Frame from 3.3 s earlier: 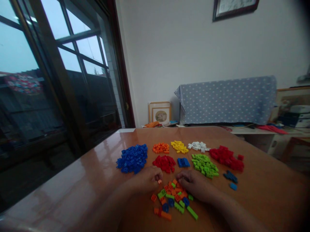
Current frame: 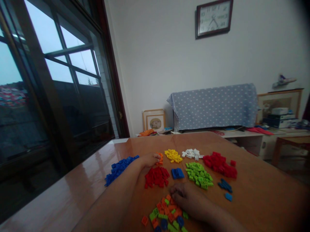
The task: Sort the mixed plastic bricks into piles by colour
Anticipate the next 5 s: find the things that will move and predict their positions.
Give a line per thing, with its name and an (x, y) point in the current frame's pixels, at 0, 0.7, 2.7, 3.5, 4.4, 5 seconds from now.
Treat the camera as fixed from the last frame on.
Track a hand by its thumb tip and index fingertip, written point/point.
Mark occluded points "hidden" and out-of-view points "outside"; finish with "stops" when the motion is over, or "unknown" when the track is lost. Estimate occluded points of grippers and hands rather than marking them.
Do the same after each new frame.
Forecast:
small orange brick: (145, 220) (145, 220) (145, 220) (145, 220) (145, 220) (147, 207)
left hand: (160, 163)/(161, 161) (155, 163)/(157, 164) (152, 157)/(151, 160) unknown

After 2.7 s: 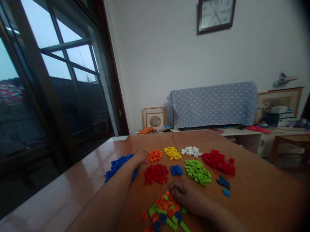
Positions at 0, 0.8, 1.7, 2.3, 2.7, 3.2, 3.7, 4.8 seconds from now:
small orange brick: (144, 215) (144, 215) (144, 215) (146, 202) (148, 194) (149, 185) (154, 172) hidden
right hand: (176, 193)/(173, 197) (176, 194)/(173, 196) (174, 192)/(174, 196) (172, 191)/(173, 195) (169, 191)/(169, 194) (156, 193)/(152, 184) (156, 174)/(155, 174) (163, 159)/(162, 157)

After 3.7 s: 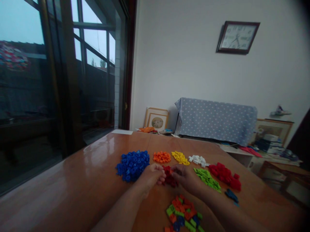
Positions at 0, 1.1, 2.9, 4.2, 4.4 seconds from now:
small green brick: (170, 210) (170, 210) hidden (173, 186) (172, 186)
left hand: (166, 174)/(164, 171) (158, 165)/(158, 166) unknown
right hand: (174, 174)/(171, 174) (173, 161)/(171, 159) (187, 199)/(181, 197) unknown

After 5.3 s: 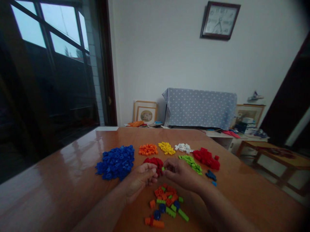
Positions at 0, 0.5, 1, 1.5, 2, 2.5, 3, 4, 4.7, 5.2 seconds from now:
small orange brick: hidden hidden hidden hidden hidden hidden (165, 167) (154, 151) hidden hidden
left hand: (157, 170)/(157, 170) (154, 167)/(154, 167) (154, 166)/(154, 167) (156, 174)/(156, 173) (156, 192)/(157, 190) (155, 195)/(156, 194) (145, 167)/(143, 165) (143, 163)/(141, 162) stops
right hand: (167, 173)/(165, 173) (193, 159)/(191, 157) (193, 161)/(189, 158) (184, 163)/(182, 163) (169, 185)/(166, 185) (170, 188)/(168, 186) (168, 170)/(165, 168) (157, 153)/(155, 151) (155, 153)/(153, 152) (147, 155)/(146, 157)

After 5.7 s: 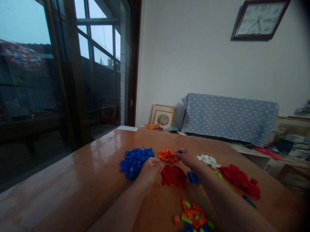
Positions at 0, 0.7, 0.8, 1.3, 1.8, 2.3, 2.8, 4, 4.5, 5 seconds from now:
small orange brick: (177, 220) (177, 220) (177, 220) (177, 220) (177, 220) (177, 213) (177, 206) hidden hidden (162, 166)
right hand: (175, 156)/(174, 157) (175, 156)/(174, 154) (177, 157)/(176, 154) (194, 187)/(193, 186) (202, 202)/(196, 200) (188, 202)/(187, 201) (187, 203)/(185, 200) (177, 161)/(176, 162) (168, 154)/(169, 157) (167, 167)/(164, 167)

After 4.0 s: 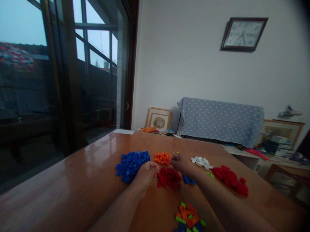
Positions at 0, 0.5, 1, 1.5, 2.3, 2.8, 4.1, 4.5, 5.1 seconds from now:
bunch of mixed orange, green and blue bricks: (188, 218) (188, 218) (188, 218) (188, 218) (188, 218) (188, 218) (183, 214) (177, 207) (176, 208)
right hand: (173, 163)/(172, 164) (163, 156)/(165, 159) (162, 170)/(160, 169) (164, 161)/(163, 162) (167, 159)/(166, 158) (187, 186)/(184, 188) outside/(185, 206) (187, 225)/(178, 197) outside/(199, 209)

